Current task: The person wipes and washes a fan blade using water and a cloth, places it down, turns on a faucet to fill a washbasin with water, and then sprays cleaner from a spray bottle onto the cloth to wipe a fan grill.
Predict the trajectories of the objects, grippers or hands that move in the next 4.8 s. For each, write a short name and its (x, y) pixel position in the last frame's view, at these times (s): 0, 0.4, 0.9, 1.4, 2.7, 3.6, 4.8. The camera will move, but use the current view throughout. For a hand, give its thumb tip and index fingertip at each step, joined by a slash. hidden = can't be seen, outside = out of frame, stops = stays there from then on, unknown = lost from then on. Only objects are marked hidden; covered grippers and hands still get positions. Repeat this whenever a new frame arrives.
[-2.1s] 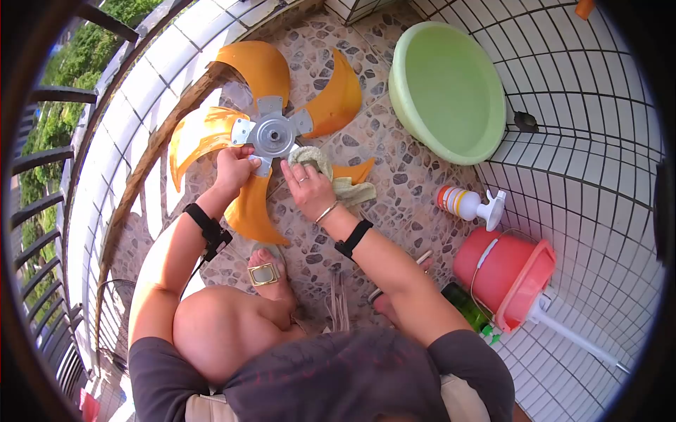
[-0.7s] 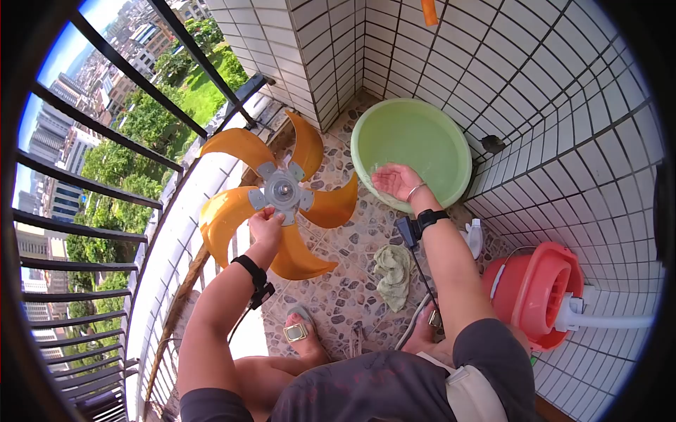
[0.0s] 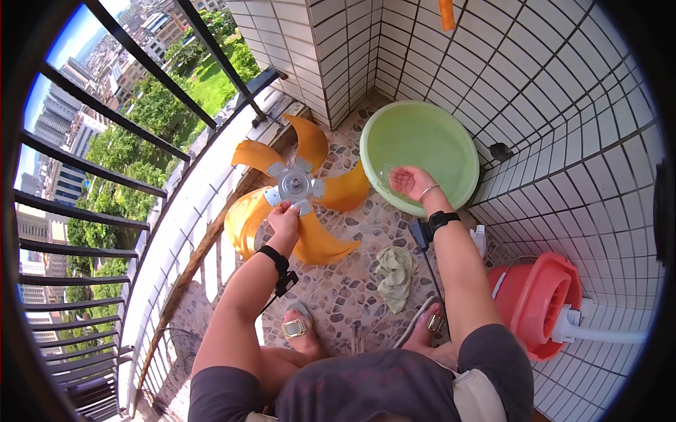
orange fan blade: (295, 185) (304, 187) (297, 190) (298, 191) (302, 188) (302, 186) (278, 177)
left hand: (297, 203)/(293, 200) (306, 205)/(303, 201) (328, 196)/(328, 192) (310, 196)/(315, 208) (307, 200)/(307, 202) (299, 196)/(289, 194) (273, 193)/(275, 191)
right hand: (399, 168)/(389, 172) (352, 176)/(346, 176) (397, 166)/(390, 170) (392, 159)/(391, 158) (335, 166)/(324, 173) (327, 195)/(324, 203) (427, 174)/(437, 172)

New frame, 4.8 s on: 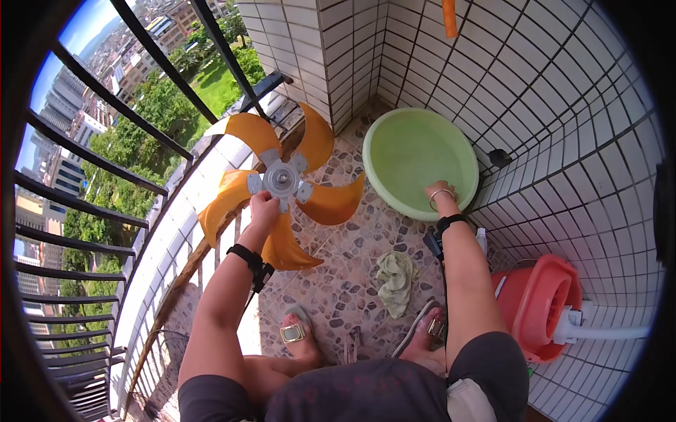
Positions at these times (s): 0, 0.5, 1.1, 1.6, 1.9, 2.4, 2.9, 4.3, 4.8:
orange fan blade: (281, 179) (285, 177) (296, 179) (301, 184) (302, 179) (309, 183) (317, 184) (304, 187) (281, 193)
left hand: (276, 195)/(277, 193) (288, 192)/(288, 189) (305, 195)/(305, 189) (318, 204)/(312, 203) (300, 198)/(292, 201) (300, 198)/(292, 197) (306, 196)/(303, 200) (297, 204)/(296, 202) (276, 210)/(283, 210)
right hand: (427, 180)/(437, 178) (366, 158)/(366, 154) (328, 189)/(325, 194) (345, 214)/(351, 210) (349, 201)/(352, 199) (415, 170)/(418, 173) (349, 158)/(342, 161) (303, 204)/(300, 216) (339, 232)/(359, 238)

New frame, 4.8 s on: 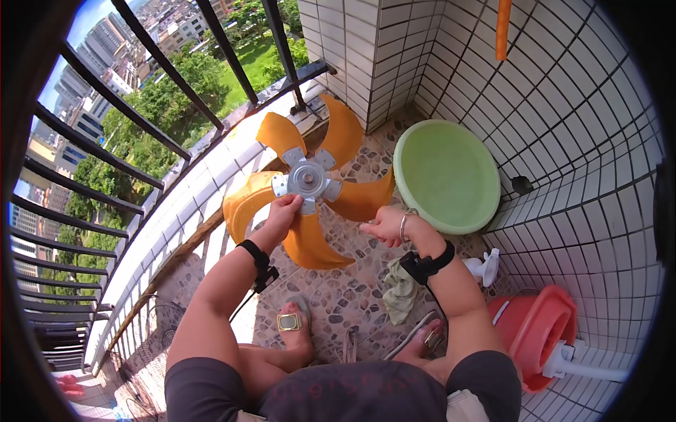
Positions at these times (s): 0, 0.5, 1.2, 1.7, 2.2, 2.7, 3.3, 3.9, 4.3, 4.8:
orange fan blade: (308, 178) (302, 173) (329, 161) (296, 156) (309, 152) (309, 156) (293, 155) (313, 170) (293, 162) (293, 153)
left hand: (300, 194)/(307, 196) (309, 193)/(315, 189) (325, 184)/(324, 181) (297, 174)/(298, 180) (309, 171)/(311, 173) (309, 174)/(312, 173) (298, 174)/(300, 173) (321, 190)/(323, 189) (298, 181)/(299, 179) (299, 171)/(300, 169)
right hand: (362, 227)/(379, 237) (337, 218)/(357, 220) (400, 171)/(408, 185) (453, 187)/(466, 185) (385, 150)/(381, 154) (409, 161)/(399, 166) (443, 184)/(450, 185) (333, 150)/(325, 153) (432, 187)/(434, 190) (344, 190)/(340, 190)

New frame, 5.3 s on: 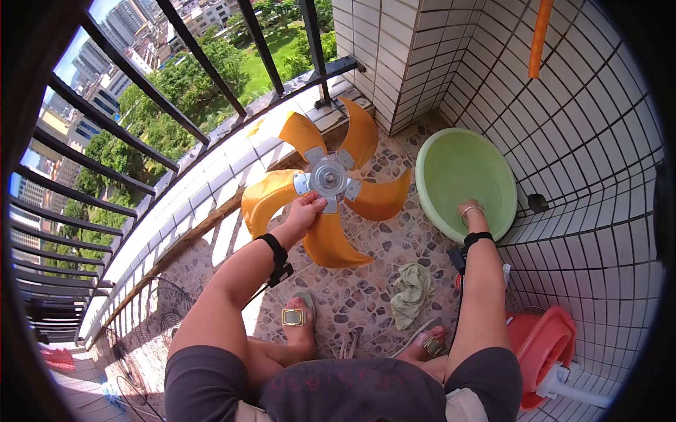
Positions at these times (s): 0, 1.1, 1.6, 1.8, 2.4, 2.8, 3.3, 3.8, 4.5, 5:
orange fan blade: (328, 177) (322, 215) (305, 174) (303, 169) (269, 207) (283, 199) (320, 189) (317, 193) (277, 203) (119, 345)
left hand: (324, 196)/(328, 195) (308, 226)/(311, 227) (287, 185)/(286, 176) (279, 177)/(280, 168) (233, 222)/(236, 214) (184, 250)/(182, 239) (214, 242)/(233, 251) (243, 261)/(255, 263) (201, 230)/(204, 218) (108, 419)/(97, 402)
right hand: (459, 202)/(461, 205) (450, 161)/(449, 160) (437, 171)/(439, 173) (403, 165)/(410, 160) (318, 215)/(321, 206) (348, 187)/(348, 184) (385, 162)/(387, 155) (373, 166)/(374, 157) (361, 152)/(356, 142) (310, 126)/(311, 128)

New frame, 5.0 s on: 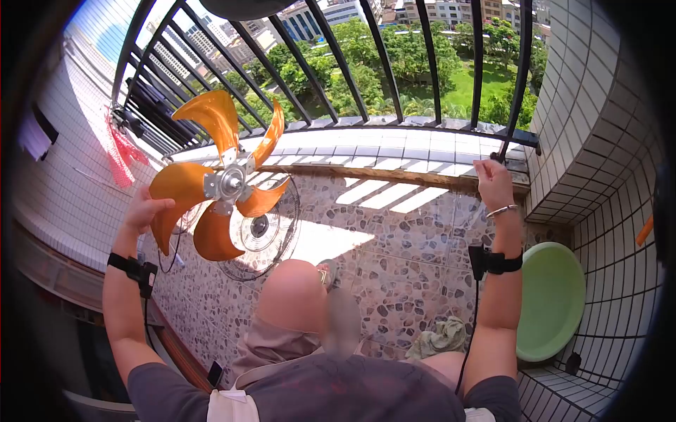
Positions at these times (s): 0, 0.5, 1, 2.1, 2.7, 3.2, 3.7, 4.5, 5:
orange fan blade: (232, 181) (163, 241) (185, 203) (204, 204) stops
pale green cloth: (438, 339) (438, 339) (438, 339) (438, 339) (438, 339) (438, 339) (448, 334) (471, 342) (471, 342)
round black wire fan grill: (259, 226) (259, 226) (259, 226) (259, 226) (247, 216) (260, 192) (410, 225) (424, 262) (424, 262)
left hand: (174, 201)/(179, 188) (154, 247)/(153, 245) (184, 221)/(183, 216) (215, 240)/(213, 244) (202, 243)/(204, 241) (172, 194)/(175, 187) (318, 165)/(323, 157) (352, 184)/(350, 186) (512, 189)/(504, 189)
right hand: (477, 165)/(477, 167) (372, 208)/(374, 207) (325, 200)/(330, 201) (338, 203)/(341, 202) (401, 223)/(405, 223) (464, 313)/(473, 308) (465, 338)/(469, 332) (627, 290)/(626, 296) unknown

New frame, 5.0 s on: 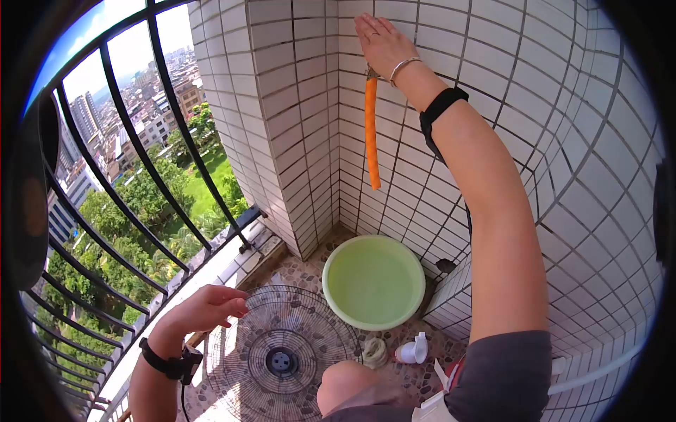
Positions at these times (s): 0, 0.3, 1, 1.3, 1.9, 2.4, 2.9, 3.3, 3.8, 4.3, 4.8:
pale green cloth: (373, 351) (373, 351) (373, 351) (373, 351) (373, 351) (373, 351) (357, 360) (341, 375) (254, 388) stops
round black wire fan grill: (281, 362) (281, 362) (281, 362) (281, 362) (281, 362) (281, 362) (278, 362) (254, 349) (269, 346) (280, 349) (285, 350)
white spray bottle: (412, 351) (412, 351) (412, 351) (408, 353) (406, 362) stops

